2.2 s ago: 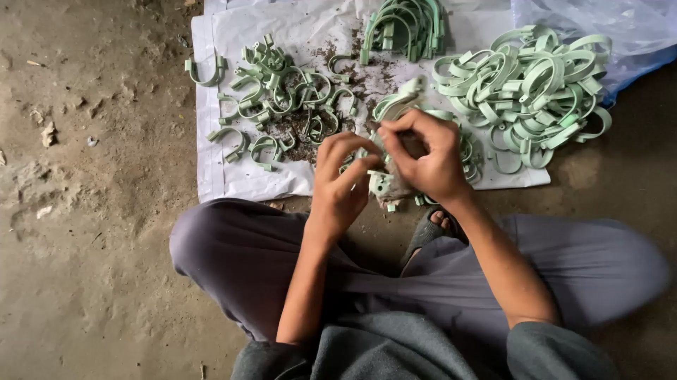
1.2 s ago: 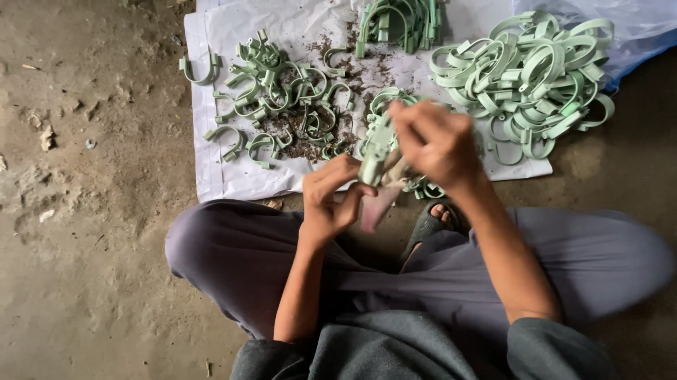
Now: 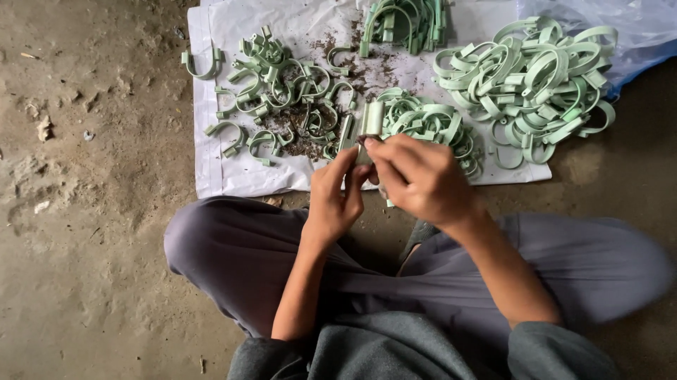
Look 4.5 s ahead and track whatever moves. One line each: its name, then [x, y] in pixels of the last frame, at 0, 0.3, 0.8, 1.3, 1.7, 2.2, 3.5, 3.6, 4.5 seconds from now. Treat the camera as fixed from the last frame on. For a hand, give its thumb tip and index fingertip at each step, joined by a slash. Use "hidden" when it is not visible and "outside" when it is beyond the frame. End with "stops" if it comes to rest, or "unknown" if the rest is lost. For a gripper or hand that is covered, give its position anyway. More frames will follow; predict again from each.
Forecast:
pale green curved plastic clamp: [362, 135] [372, 146] [378, 154] [373, 151] [381, 154] [380, 144] [356, 123] [359, 117] [352, 136]
cloth-wrapped scraping tool: [394, 169] [417, 181] [430, 157] [417, 168] [424, 160] [412, 169] [395, 175] [394, 177] [395, 181]
left hand: [364, 165]/[372, 161] [361, 169]/[377, 163] [361, 171]/[385, 175] [360, 169]/[381, 176] [368, 174]/[387, 178] [374, 158]/[378, 156] [339, 158]/[350, 122] [387, 176]/[356, 132] [348, 165]/[354, 159]
right hand: [373, 152]/[367, 154] [386, 159]/[378, 157] [417, 124]/[413, 120] [393, 142]/[393, 142] [403, 130]/[401, 127] [400, 135]/[393, 132] [372, 146]/[370, 148] [371, 144]/[368, 147] [368, 168]/[364, 167]

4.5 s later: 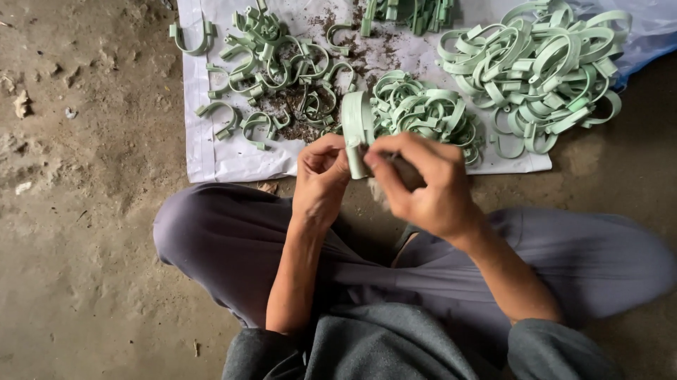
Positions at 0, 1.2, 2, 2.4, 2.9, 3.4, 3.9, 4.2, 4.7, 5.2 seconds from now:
pale green curved plastic clamp: [355, 121] [376, 113] [319, 120] [349, 108] [389, 90] [356, 98] [367, 97] [387, 100] [412, 116] [391, 122]
cloth-wrapped scraping tool: [402, 172] [406, 161] [406, 148] [409, 175] [423, 154] [407, 156] [394, 157] [421, 159] [430, 156] [431, 159]
left hand: [351, 153]/[357, 146] [368, 159]/[375, 158] [360, 153]/[353, 126] [371, 153]/[375, 131] [371, 153]/[380, 136] [374, 142]/[381, 117] [363, 144]/[379, 137] [377, 151]/[395, 148] [386, 159]/[402, 151] [387, 164]/[394, 169]
right hand: [373, 158]/[369, 156] [393, 131]/[394, 128] [372, 156]/[362, 158] [399, 143]/[398, 140] [399, 122]/[398, 121] [377, 136]/[376, 134] [376, 138]/[372, 135] [396, 133]/[390, 136] [431, 112]/[423, 111] [391, 141]/[396, 144]

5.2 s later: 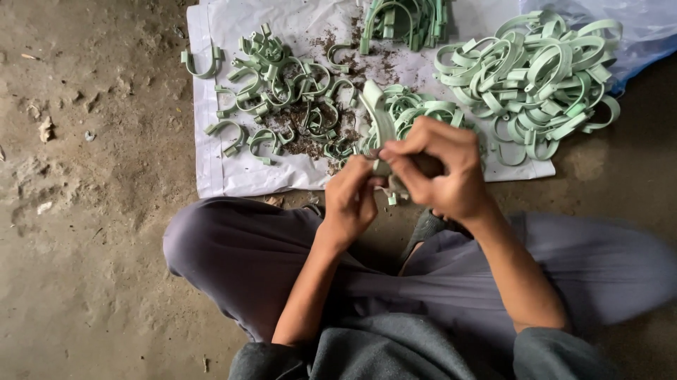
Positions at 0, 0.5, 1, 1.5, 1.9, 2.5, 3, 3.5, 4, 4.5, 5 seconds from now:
pale green curved plastic clamp: [383, 132] [415, 160] [406, 159] [357, 150] [370, 160] [345, 149] [374, 164] [371, 159] [370, 152] [379, 138] [408, 149]
cloth-wrapped scraping tool: [421, 166] [448, 146] [429, 155] [425, 156] [429, 173] [449, 151] [428, 169] [416, 186] [442, 166] [433, 167] [418, 144]
left hand: [381, 172]/[388, 176] [395, 188]/[400, 189] [390, 182]/[392, 176] [339, 177]/[364, 191] [350, 182]/[379, 183] [334, 153]/[343, 173] [358, 178]/[373, 199] [365, 184]/[375, 200] [375, 189]/[385, 186] [373, 196]/[386, 198] [357, 177]/[393, 164]
right hand: [383, 150]/[388, 153] [413, 121]/[419, 127] [434, 113]/[439, 121] [429, 111]/[434, 116] [416, 141]/[423, 144] [453, 127]/[444, 123] [401, 140]/[404, 136] [387, 157]/[385, 154] [438, 139]/[436, 145] [425, 137]/[423, 136] [424, 119]/[432, 126]

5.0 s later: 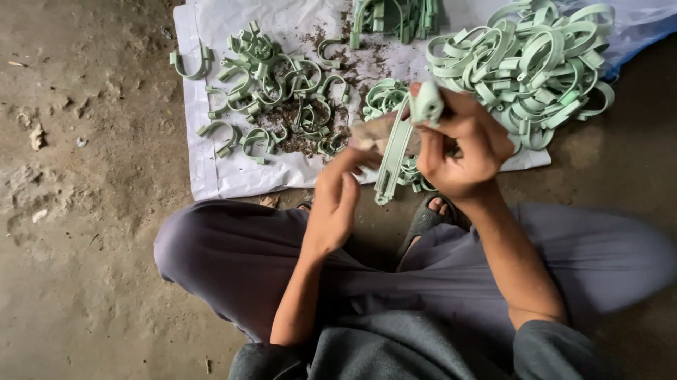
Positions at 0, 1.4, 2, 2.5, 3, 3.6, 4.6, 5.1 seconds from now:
pale green curved plastic clamp: [398, 142] [397, 152] [392, 127] [382, 122] [379, 131] [367, 124] [376, 135] [382, 134]
cloth-wrapped scraping tool: [407, 137] [432, 146] [419, 189] [417, 163] [414, 133] [388, 161] [407, 134] [434, 125]
left hand: [346, 173]/[384, 159] [407, 208]/[406, 188] [401, 196]/[385, 186] [393, 194]/[382, 177] [390, 187]/[374, 183] [360, 169]/[379, 180] [364, 176]/[372, 184] [373, 176]/[379, 184]
right hand: [412, 111]/[421, 119] [397, 120]/[407, 121] [382, 158]/[386, 158] [392, 151]/[390, 151] [380, 112]/[392, 119] [376, 132]/[371, 134] [396, 112]/[396, 121] [438, 75]/[433, 81]

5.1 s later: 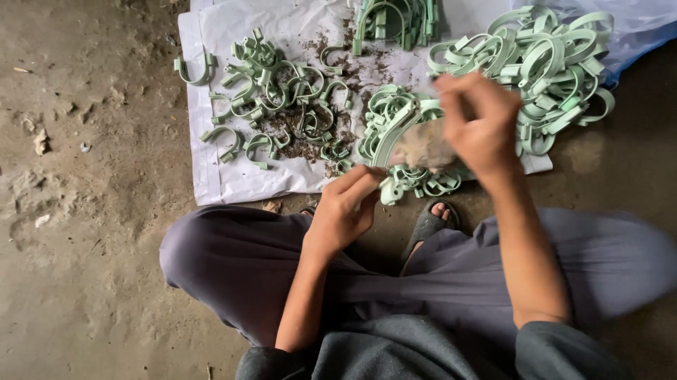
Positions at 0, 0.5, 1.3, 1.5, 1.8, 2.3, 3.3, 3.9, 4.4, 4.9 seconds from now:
pale green curved plastic clamp: [388, 142] [391, 147] [401, 146] [397, 150] [399, 156] [389, 140] [375, 134] [396, 143] [385, 130] [375, 132]
cloth-wrapped scraping tool: [439, 134] [411, 176] [424, 149] [423, 145] [436, 138] [427, 144] [412, 160] [415, 166] [408, 169] [419, 162]
left hand: [379, 184]/[386, 192] [384, 180]/[394, 186] [365, 191]/[396, 162] [384, 177]/[405, 187] [393, 177]/[401, 206] [380, 176]/[392, 194] [370, 178]/[377, 177] [381, 187]/[389, 182] [386, 179]/[383, 164] [375, 170]/[382, 169]
right hand: [443, 85]/[438, 91] [418, 116]/[360, 124] [417, 113]/[395, 107] [414, 117]/[393, 111] [420, 137]/[402, 123] [399, 138]/[406, 109] [392, 139]/[386, 139] [403, 117]/[403, 103] [381, 151]/[393, 119] [384, 151]/[385, 139]

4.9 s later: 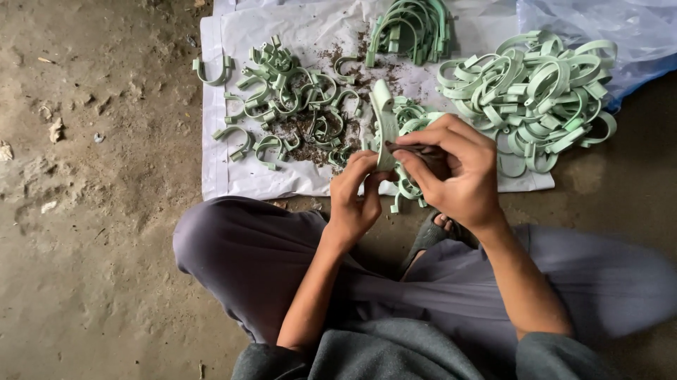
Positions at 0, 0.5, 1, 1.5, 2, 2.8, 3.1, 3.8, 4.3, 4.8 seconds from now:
pale green curved plastic clamp: [387, 132] [415, 156] [425, 171] [427, 174] [428, 191] [417, 143] [421, 142] [399, 124] [393, 111] [381, 109]
cloth-wrapped scraping tool: [428, 160] [443, 157] [458, 149] [462, 150] [424, 157] [469, 152] [448, 160] [430, 163] [399, 169] [382, 166]
left hand: [384, 169]/[392, 168] [389, 179]/[406, 186] [403, 180]/[407, 185] [403, 180]/[410, 176] [401, 177]/[418, 186] [423, 214]/[409, 174] [408, 190]/[413, 180] [403, 173]/[400, 158] [372, 153]/[388, 171] [356, 142]/[379, 140]
right hand: [395, 149]/[398, 137] [427, 124]/[430, 128] [444, 117]/[442, 121] [459, 98]/[458, 97] [405, 122]/[400, 110] [448, 109]/[443, 106] [452, 116]/[438, 117] [408, 140]/[407, 139] [390, 142]/[380, 140] [376, 155]/[357, 139]

